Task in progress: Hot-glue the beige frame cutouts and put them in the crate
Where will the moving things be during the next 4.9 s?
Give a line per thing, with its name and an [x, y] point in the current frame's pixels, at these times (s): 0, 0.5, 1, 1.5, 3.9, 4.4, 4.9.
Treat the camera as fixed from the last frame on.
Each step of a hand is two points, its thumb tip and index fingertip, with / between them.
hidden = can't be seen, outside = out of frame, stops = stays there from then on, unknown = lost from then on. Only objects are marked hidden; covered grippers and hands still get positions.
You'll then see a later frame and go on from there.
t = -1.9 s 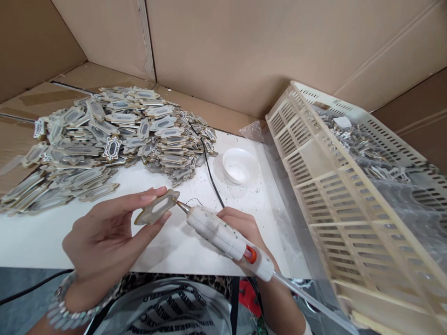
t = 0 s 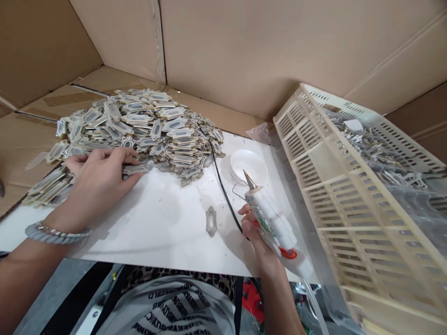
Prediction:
white hot glue gun: [271, 218] [272, 219] [263, 223] [236, 238] [262, 230] [251, 234] [233, 247]
small beige frame cutout: [211, 221] [212, 222] [203, 203] [192, 188] [230, 237] [185, 200] [181, 204]
left hand: [143, 164]/[133, 156] [193, 216]/[220, 208] [191, 209]/[203, 204] [179, 197]/[186, 198] [228, 226]/[235, 227] [199, 209]/[188, 193] [190, 208]/[181, 194]
right hand: [239, 217]/[238, 215] [240, 217]/[239, 218] [238, 221]/[240, 228] [230, 230]/[226, 241] [233, 240]/[228, 230] [230, 231]/[231, 236] [223, 237]/[218, 247]

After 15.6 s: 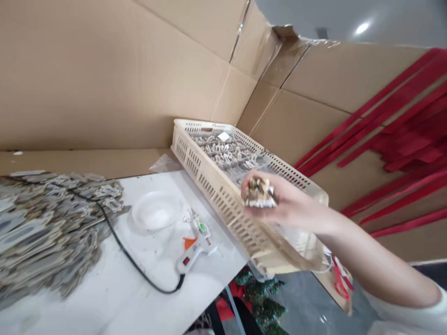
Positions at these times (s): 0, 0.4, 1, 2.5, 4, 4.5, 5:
bunch of beige frame cutouts: [259, 192] outside outside outside outside stops
right hand: [241, 209]/[248, 200] outside outside/[102, 304] outside [143, 284]/[145, 290] [132, 305]/[131, 302] outside

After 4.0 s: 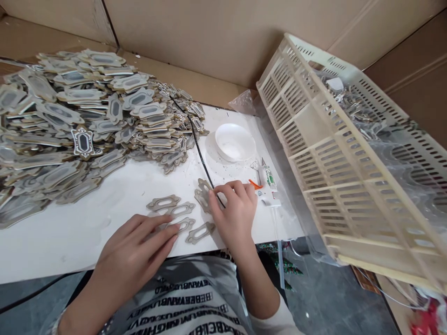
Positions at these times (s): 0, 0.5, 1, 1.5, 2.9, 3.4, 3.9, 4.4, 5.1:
bunch of beige frame cutouts: [185, 214] [186, 215] [185, 213] [184, 210] [184, 213] [180, 215] [182, 215] [178, 211] [172, 214]
left hand: [172, 236]/[179, 230] [174, 235]/[185, 218] [166, 238]/[178, 223] [162, 235]/[173, 212] [172, 232]/[176, 215] [162, 247]/[178, 233] [148, 249]/[172, 235] [137, 240]/[163, 225] [89, 231]/[103, 210]
right hand: [213, 189]/[212, 195] [204, 198]/[202, 196] [195, 233]/[197, 214] [194, 222]/[197, 196] [197, 228]/[196, 215] [181, 234]/[181, 214] [196, 234]/[193, 221] [197, 220]/[201, 205] [201, 231]/[199, 213]

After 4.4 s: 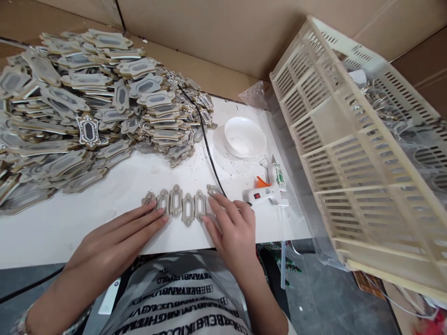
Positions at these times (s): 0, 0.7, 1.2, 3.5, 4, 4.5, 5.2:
left hand: [141, 233]/[168, 219] [93, 221]/[108, 201] [125, 205]/[142, 193] unknown
right hand: [202, 215]/[207, 201] [206, 227]/[204, 208] [138, 249]/[136, 226] [159, 212]/[152, 219] [160, 214]/[154, 221] [176, 212]/[177, 199] [174, 218]/[177, 193]

